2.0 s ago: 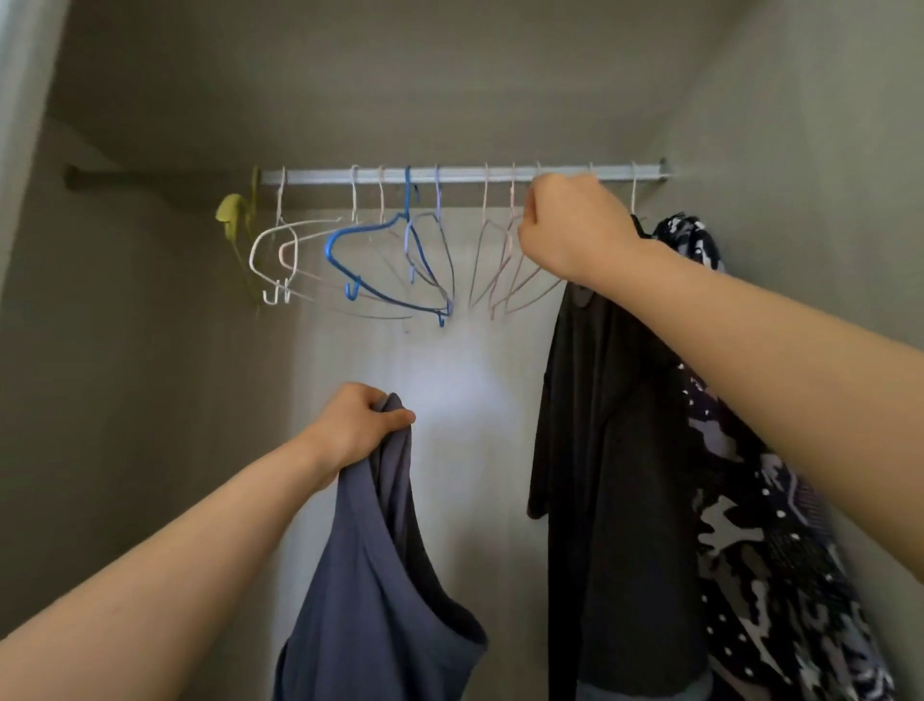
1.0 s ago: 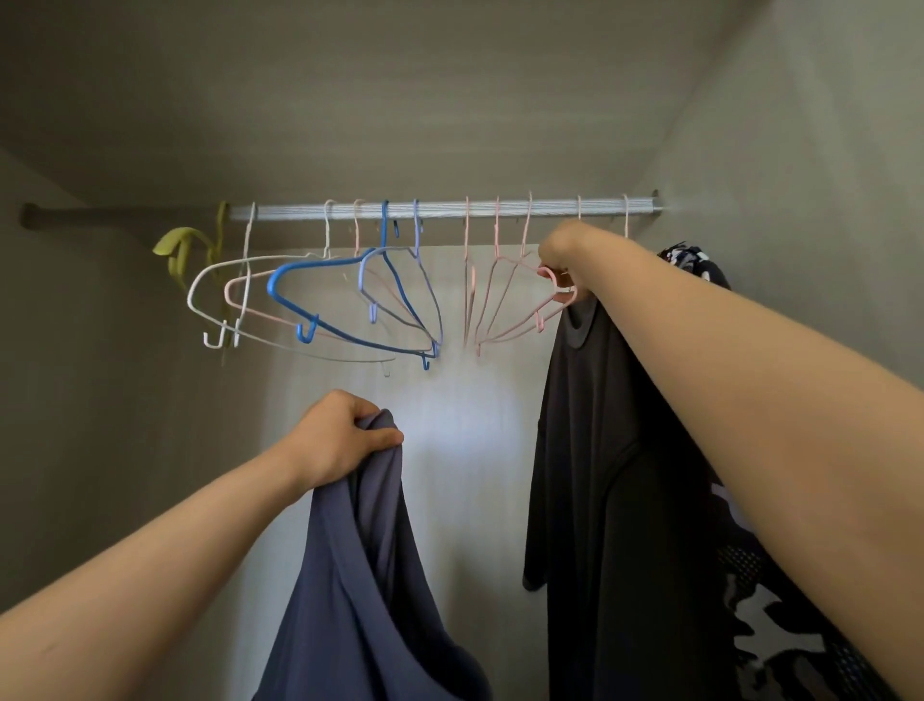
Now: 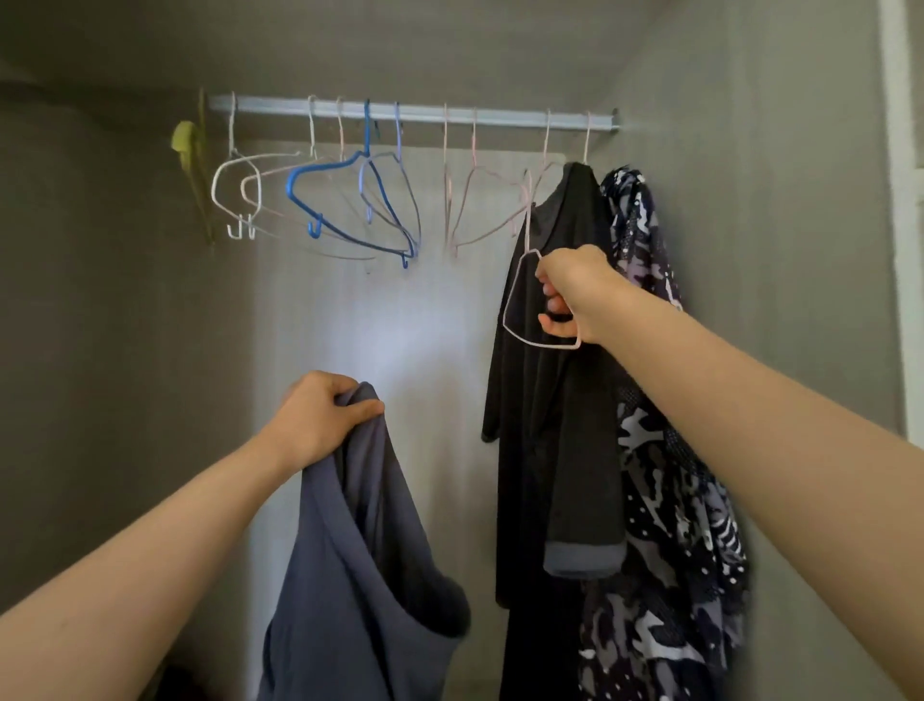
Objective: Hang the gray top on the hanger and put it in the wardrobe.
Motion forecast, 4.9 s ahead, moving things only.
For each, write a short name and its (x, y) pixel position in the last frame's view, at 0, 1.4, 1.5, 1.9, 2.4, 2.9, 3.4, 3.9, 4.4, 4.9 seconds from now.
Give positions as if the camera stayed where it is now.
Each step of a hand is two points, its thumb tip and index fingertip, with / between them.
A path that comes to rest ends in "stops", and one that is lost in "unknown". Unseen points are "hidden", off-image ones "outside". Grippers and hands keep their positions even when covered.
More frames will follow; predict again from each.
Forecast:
gray top: (358, 564) outside outside hidden outside outside outside outside outside outside
pale pink wire hanger: (537, 289) outside outside outside outside outside outside outside outside outside
left hand: (380, 403)/(335, 405) outside outside outside outside outside outside outside outside outside
right hand: (542, 278)/(540, 276) outside outside outside outside outside outside outside outside outside

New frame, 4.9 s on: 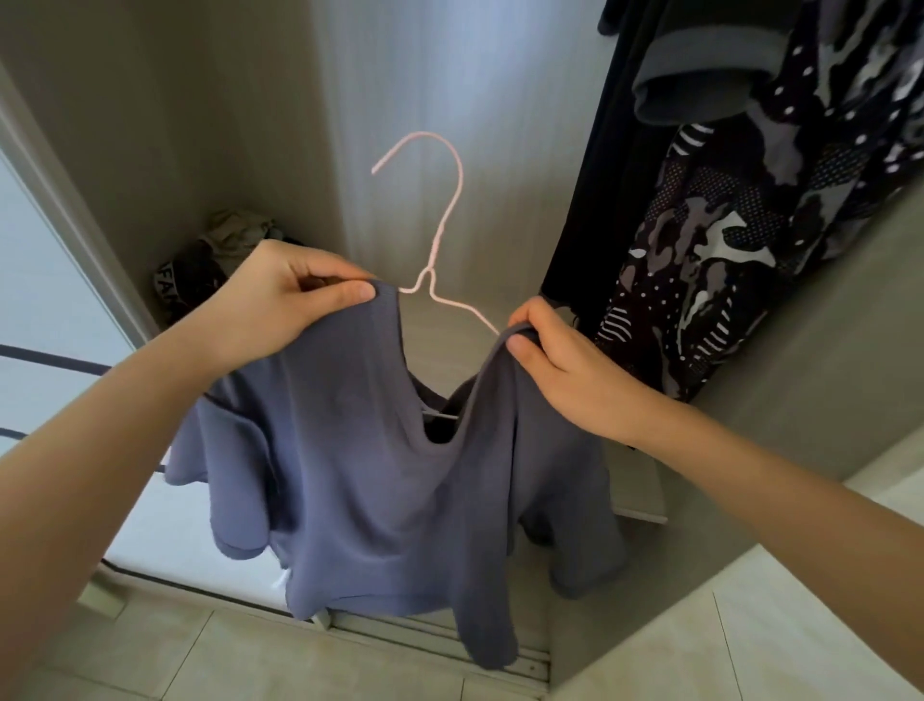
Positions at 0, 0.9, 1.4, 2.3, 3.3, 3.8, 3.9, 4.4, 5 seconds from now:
gray top: (390, 484) (439, 466) (479, 382) outside outside outside outside outside outside
pale pink wire hanger: (430, 318) (471, 252) (455, 51) hidden hidden hidden hidden hidden hidden
left hand: (366, 288)/(381, 280) (325, 254)/(317, 279) (298, 117)/(301, 145) outside outside outside outside outside outside
right hand: (507, 335)/(509, 347) (623, 328)/(625, 363) (706, 147)/(671, 151) unknown

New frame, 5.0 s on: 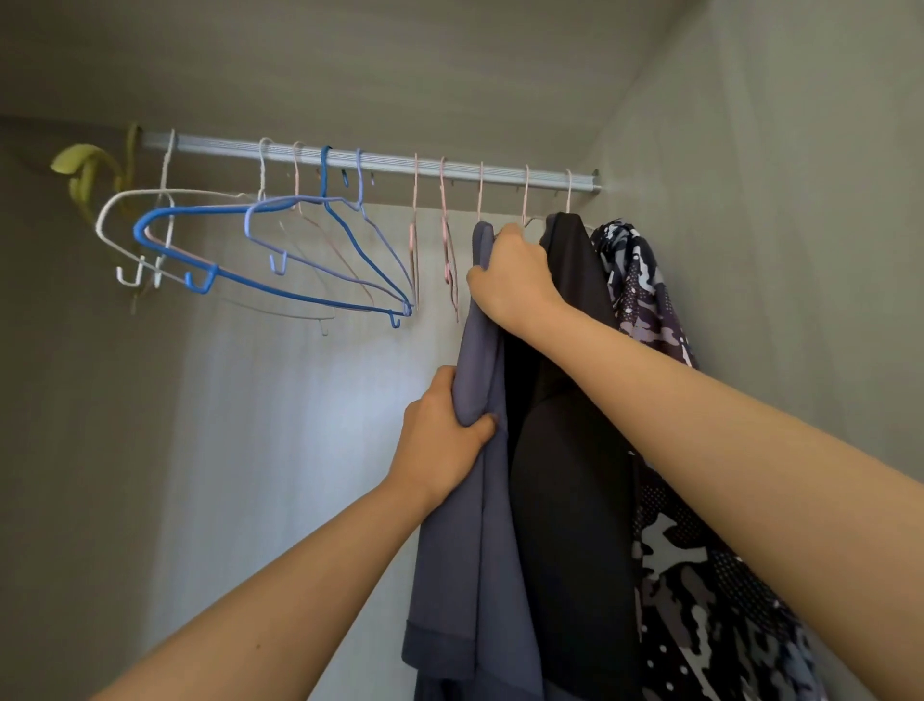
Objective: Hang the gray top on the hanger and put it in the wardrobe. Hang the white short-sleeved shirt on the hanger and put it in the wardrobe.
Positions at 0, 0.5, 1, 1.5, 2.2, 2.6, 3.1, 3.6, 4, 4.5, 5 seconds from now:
gray top: (474, 506) (473, 552) outside stops
left hand: (489, 408)/(474, 381) (475, 490)/(457, 453) outside unknown
right hand: (480, 269)/(493, 253) (463, 380)/(487, 328) outside/(271, 698) unknown

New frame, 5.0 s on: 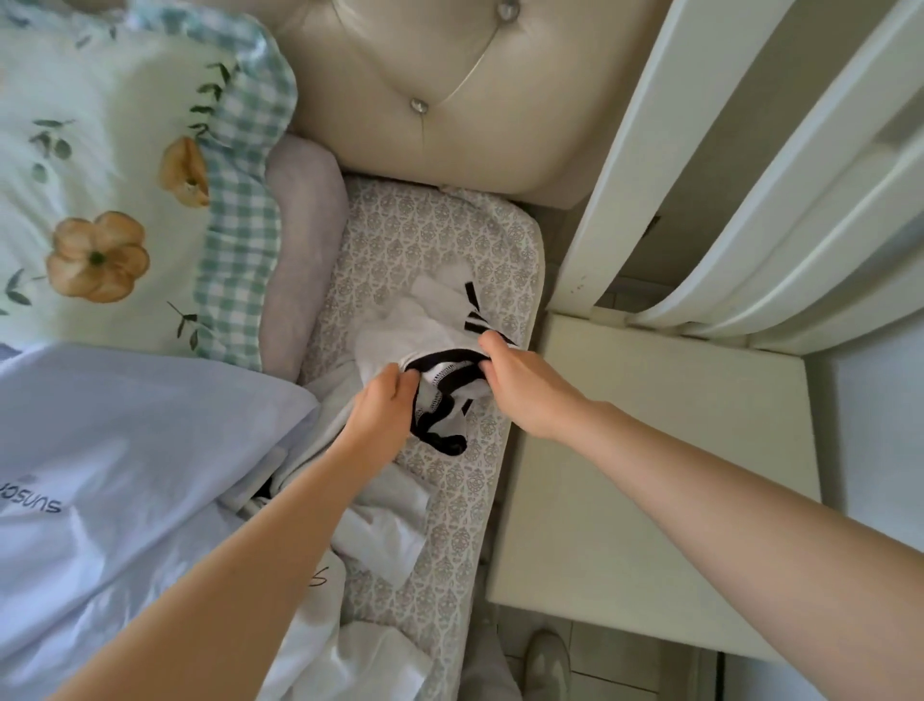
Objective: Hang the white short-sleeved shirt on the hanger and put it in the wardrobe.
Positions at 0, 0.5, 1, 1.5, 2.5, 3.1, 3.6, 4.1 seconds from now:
white short-sleeved shirt with red lettering: (419, 369) (599, 416) outside hidden hidden hidden hidden hidden
left hand: (410, 366)/(405, 395) (591, 430)/(557, 391) unknown
right hand: (482, 361)/(489, 367) (690, 326)/(722, 335) unknown

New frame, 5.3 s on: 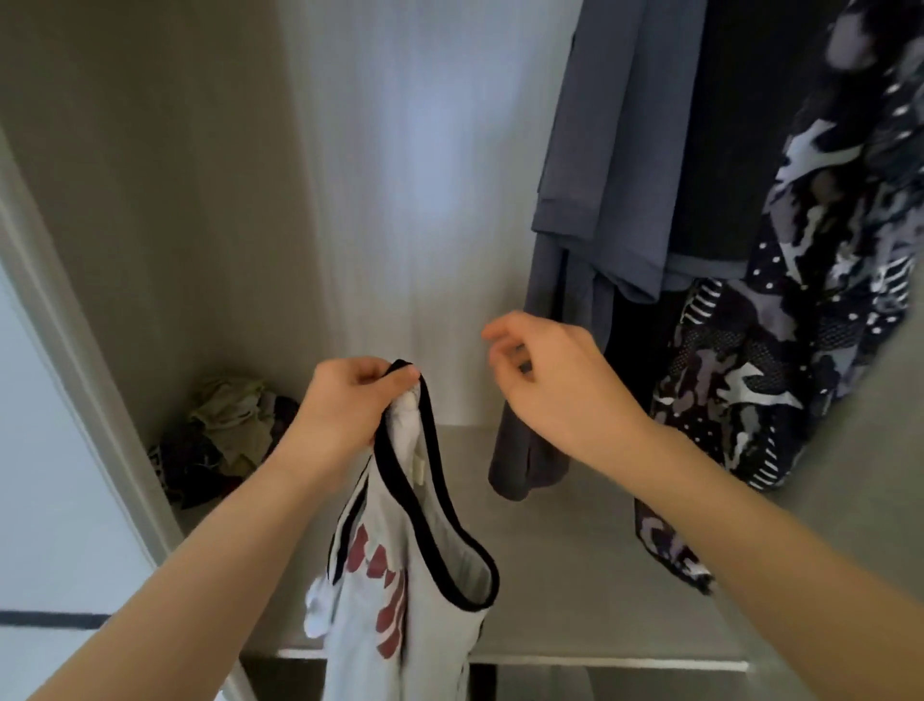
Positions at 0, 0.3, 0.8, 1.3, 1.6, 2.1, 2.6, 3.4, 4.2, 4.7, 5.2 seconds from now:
white short-sleeved shirt with red lettering: (397, 578) (389, 437) (411, 271) (422, 191) (415, 175) (411, 162) (417, 180) (402, 407) (280, 682) (291, 692) (338, 661)
pink hanger with small hooks: hidden outside outside outside outside outside outside outside (463, 419) (458, 435) (445, 455)
left hand: (411, 365)/(400, 399) (397, 242)/(381, 281) (400, 38)/(387, 90) outside outside outside outside (396, 101)/(346, 137) (267, 418)/(230, 440) (275, 419)/(243, 436) (346, 382)/(327, 415)
right hand: (498, 352)/(478, 332) (454, 140)/(442, 106) outside outside outside outside outside outside (607, 390)/(628, 435) (628, 398)/(653, 445) (581, 428)/(601, 476)

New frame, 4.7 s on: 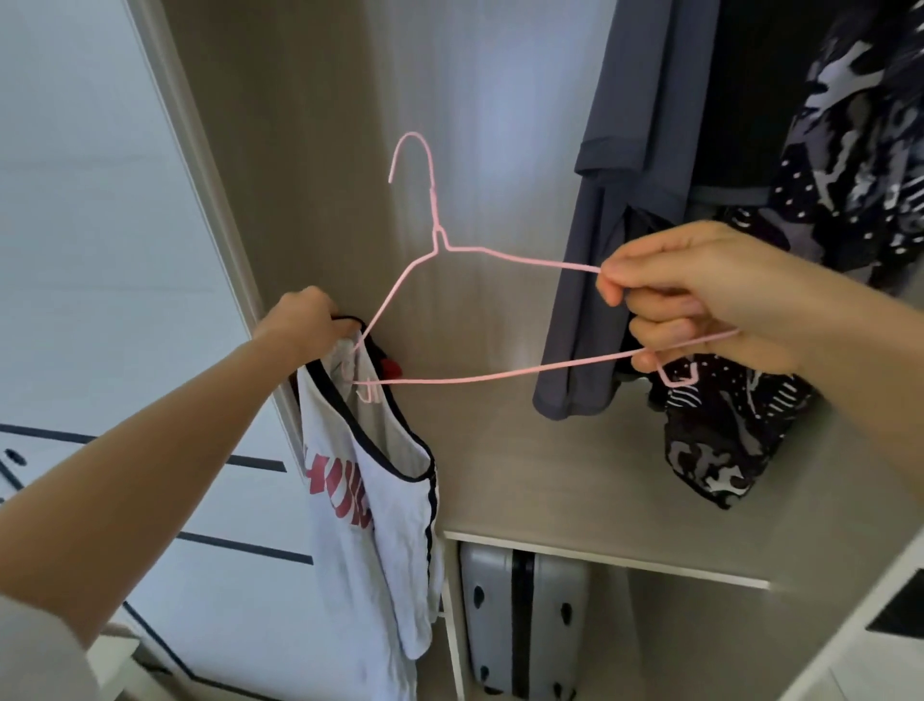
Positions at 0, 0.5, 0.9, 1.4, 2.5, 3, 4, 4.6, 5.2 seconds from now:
white short-sleeved shirt with red lettering: (368, 513) (398, 484) (440, 490) (447, 520) (490, 491) (529, 481) (511, 431) (527, 390) (571, 225)
pink hanger with small hooks: (469, 296) (466, 321) (488, 350) (496, 363) (487, 361) (543, 336) (527, 251) (510, 180) outside
left hand: (357, 325)/(335, 337) (407, 293)/(393, 315) (436, 330)/(403, 328) (461, 335)/(454, 336) (458, 340)/(448, 347) (486, 321)/(474, 339) (408, 264)/(417, 268) (387, 222)/(366, 260) (368, 94)/(386, 106)
right hand: (596, 277)/(607, 305) (567, 307)/(575, 336) (614, 390)/(612, 420) (584, 425)/(566, 408) (611, 418)/(598, 421) (619, 352)/(621, 354) (661, 292)/(649, 294) (687, 225)/(677, 261) outside

